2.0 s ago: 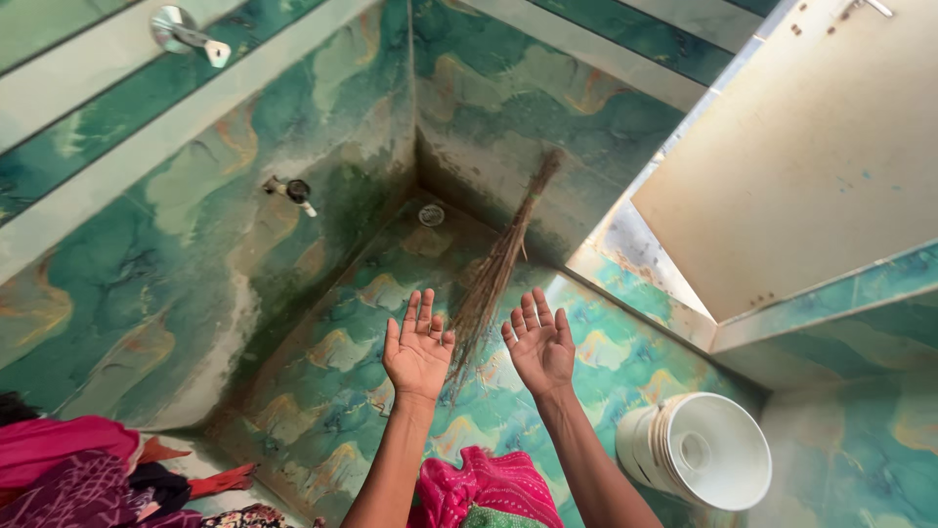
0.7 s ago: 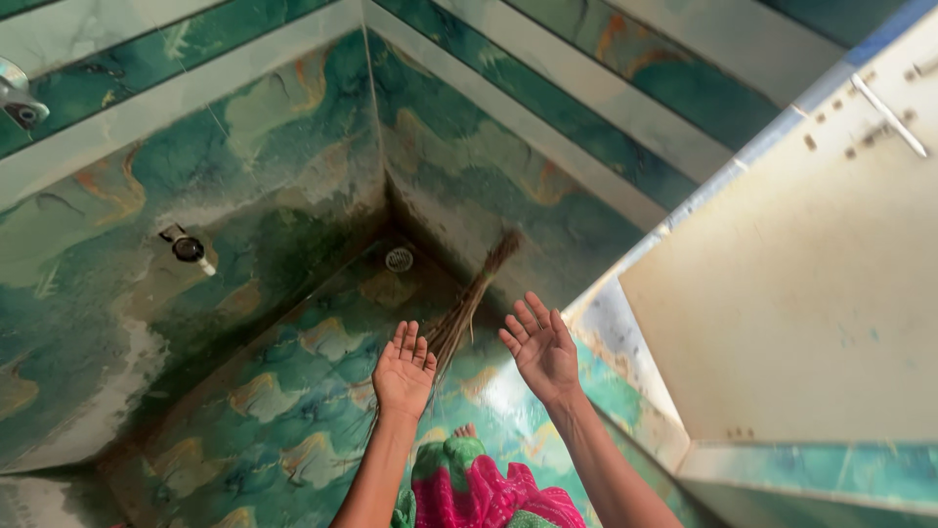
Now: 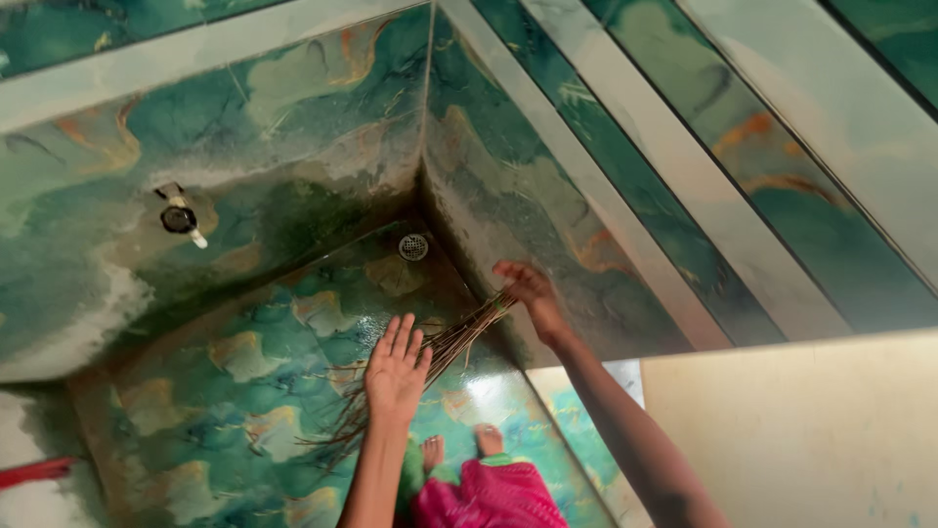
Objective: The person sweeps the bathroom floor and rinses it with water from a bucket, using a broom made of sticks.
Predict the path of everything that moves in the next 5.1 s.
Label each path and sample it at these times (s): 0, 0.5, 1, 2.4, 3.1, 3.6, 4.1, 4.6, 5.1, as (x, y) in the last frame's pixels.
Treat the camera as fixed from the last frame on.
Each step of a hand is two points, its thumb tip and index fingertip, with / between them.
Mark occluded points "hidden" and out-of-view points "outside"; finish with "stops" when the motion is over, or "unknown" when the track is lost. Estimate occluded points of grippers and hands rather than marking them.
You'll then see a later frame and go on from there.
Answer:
stick broom: (447, 346) (444, 355) (447, 365) (426, 468) (410, 456) (399, 447) (331, 459) (306, 436) (265, 451)
left hand: (384, 339)/(396, 320) (401, 361)/(407, 341) (394, 399)/(397, 376) outside (399, 505)/(404, 477) outside/(320, 524) outside outside outside
right hand: (508, 284)/(500, 266) (483, 319)/(484, 295) (496, 328)/(483, 309) (454, 496)/(452, 494) (445, 492)/(453, 489) (429, 492)/(430, 482) outside/(344, 517) (302, 507)/(309, 506) (256, 527)/(259, 525)

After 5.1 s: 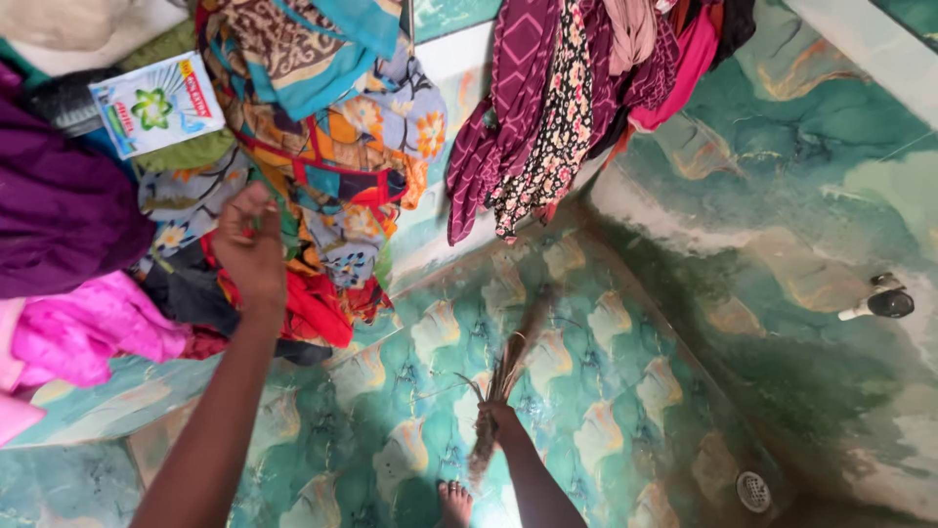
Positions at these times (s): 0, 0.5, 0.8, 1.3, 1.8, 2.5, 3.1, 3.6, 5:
stick broom: (506, 375) (515, 358) (507, 357) (509, 391) (500, 424) (545, 425) (518, 424) (504, 411) (499, 411)
white detergent packet: (157, 104) (133, 84) (187, 112) (399, 290) (501, 315) (524, 336) (524, 329) (527, 318) (541, 280)
left hand: (272, 202)/(263, 194) (126, 110)/(100, 60) (170, 93)/(159, 54) (393, 257)/(397, 255) (501, 300)/(502, 304) (540, 307)/(530, 314) (553, 306)/(550, 321) (554, 306)/(550, 314) (565, 270)/(565, 262)
right hand: (476, 398)/(477, 400) (487, 381)/(489, 388) (477, 377)/(478, 387) (484, 406)/(484, 411) (474, 448)/(476, 451) (508, 444)/(510, 438) (488, 448)/(490, 454) (481, 444)/(485, 444) (472, 451)/(479, 449)

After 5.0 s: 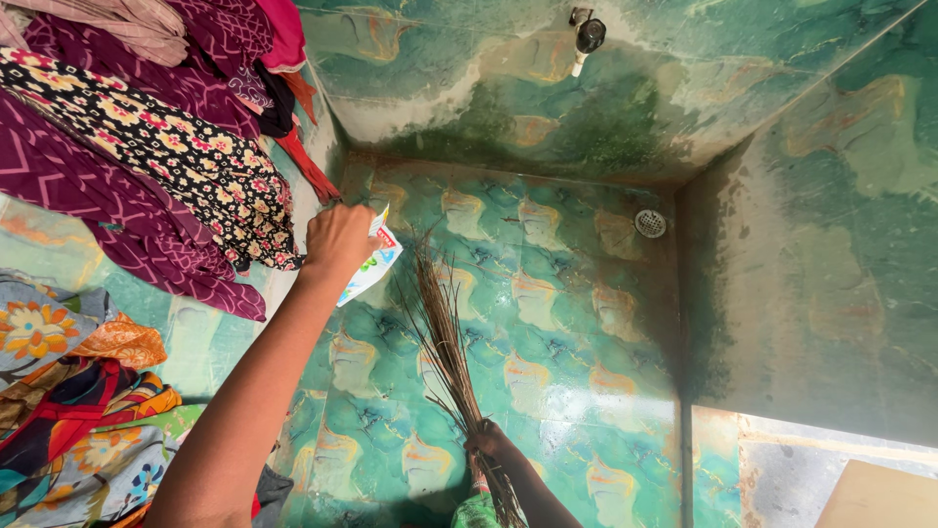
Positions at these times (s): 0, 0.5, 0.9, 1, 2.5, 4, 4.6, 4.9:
white detergent packet: (369, 258) (367, 268) (383, 241) (381, 235) (362, 243) (403, 196) (380, 201) (361, 198)
left hand: (372, 237)/(366, 227) (381, 239)/(376, 233) (404, 240)/(380, 231) (393, 238)/(385, 227) (375, 221)/(371, 212) (392, 226)/(392, 203) (376, 198)/(356, 191) (367, 201)/(358, 190)

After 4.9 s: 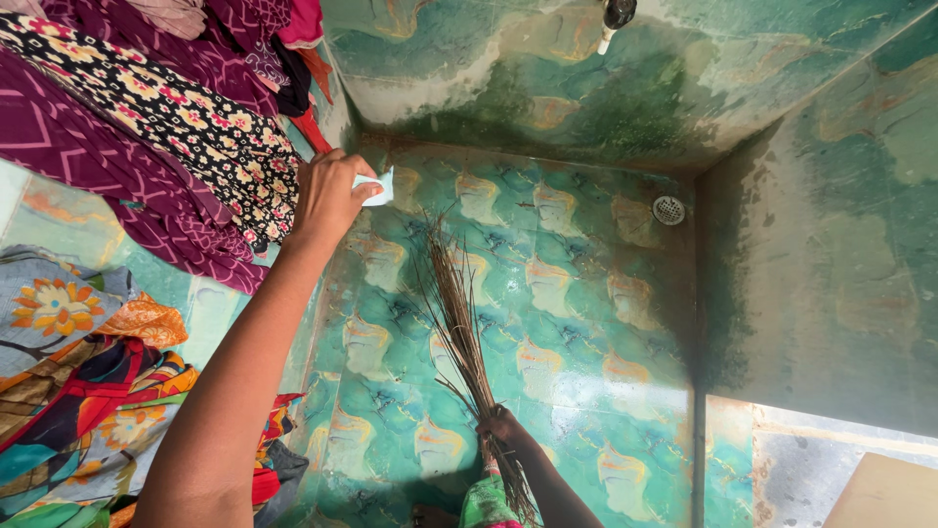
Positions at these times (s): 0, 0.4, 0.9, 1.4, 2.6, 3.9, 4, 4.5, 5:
stick broom: (475, 373) (466, 383) (464, 385) (463, 388) (461, 382) (439, 358) (438, 359) (449, 352) (460, 331)
white detergent packet: (372, 186) (381, 202) (386, 207) (385, 200) (376, 192) outside outside hidden hidden
left hand: (378, 189)/(369, 178) (378, 193)/(372, 189) (365, 189)/(365, 179) (387, 197)/(368, 191) (379, 205)/(373, 192) outside outside (326, 337)/(317, 318) (430, 326)/(415, 327)
right hand: (472, 425)/(478, 417) (464, 431)/(467, 428) (456, 421)/(459, 427) (454, 426)/(455, 430) (451, 417)/(453, 424) (428, 390)/(437, 399) (428, 389)/(437, 399) (461, 399)/(465, 402) (457, 360)/(460, 364)

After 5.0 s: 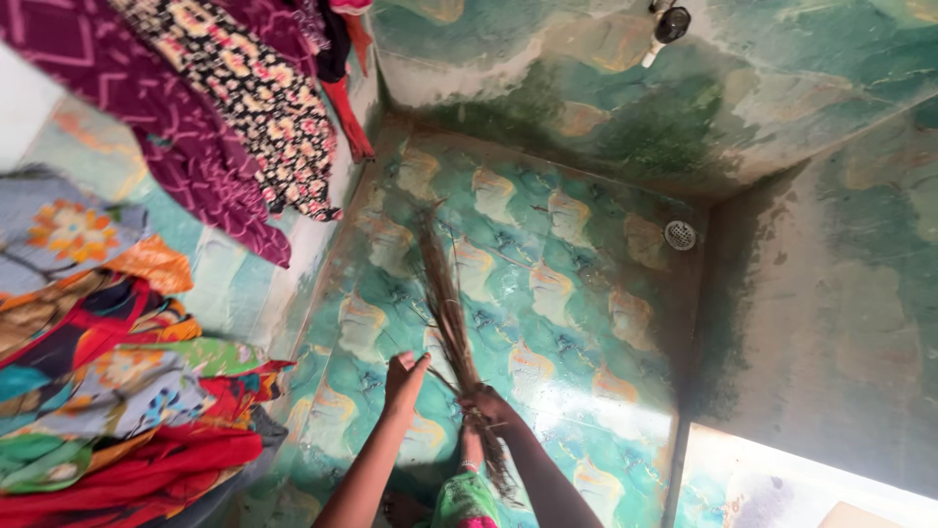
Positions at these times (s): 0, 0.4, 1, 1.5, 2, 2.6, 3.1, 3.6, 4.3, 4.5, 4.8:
stick broom: (460, 359) (450, 354) (432, 295) (454, 301) (450, 268) (434, 277) (460, 270) (479, 263) (504, 236) (503, 230) (506, 238)
single thin broom stick: (503, 257) (503, 257) (503, 257) (503, 257) (503, 257) (454, 250) (471, 228) (522, 261) hidden hidden hidden
left hand: (428, 352)/(412, 350) (462, 359)/(465, 377) (452, 320)/(452, 322) (481, 327)/(474, 327) (513, 299)/(504, 302) (509, 305)/(502, 308) (512, 308)/(506, 310) (522, 293)/(514, 296) (541, 281)/(534, 278) stops
right hand: (454, 392)/(457, 396) (434, 391)/(429, 392) (529, 300)/(518, 292) (533, 284)/(529, 285) (513, 261)/(514, 263) (492, 260)/(492, 251) (496, 264)/(495, 262) (555, 296)/(556, 294) (559, 266)/(560, 264) (556, 265)/(562, 262) (565, 283)/(571, 291)

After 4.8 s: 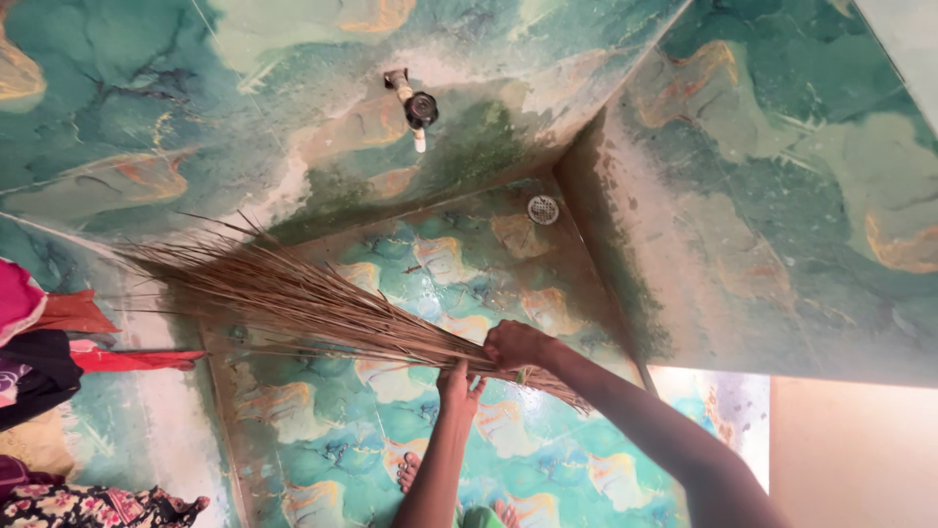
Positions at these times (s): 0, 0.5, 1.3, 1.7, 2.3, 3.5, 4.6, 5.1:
stick broom: (396, 334) (424, 352) (489, 384) (505, 394) (518, 500) (438, 404) (503, 420) (547, 423)
left hand: (465, 353)/(459, 349) (483, 366)/(480, 365) (541, 395)/(542, 390) (544, 391)/(541, 382) (458, 470)/(461, 466) (374, 376)/(378, 367) (389, 468)/(391, 458) (376, 507)/(379, 490)
right hand: (483, 350)/(495, 352) (491, 393)/(499, 381) (548, 445)/(572, 424) (566, 470)/(559, 394) (576, 523)/(559, 491) (461, 454)/(464, 436) (531, 461)/(533, 449) (560, 475)/(565, 467)

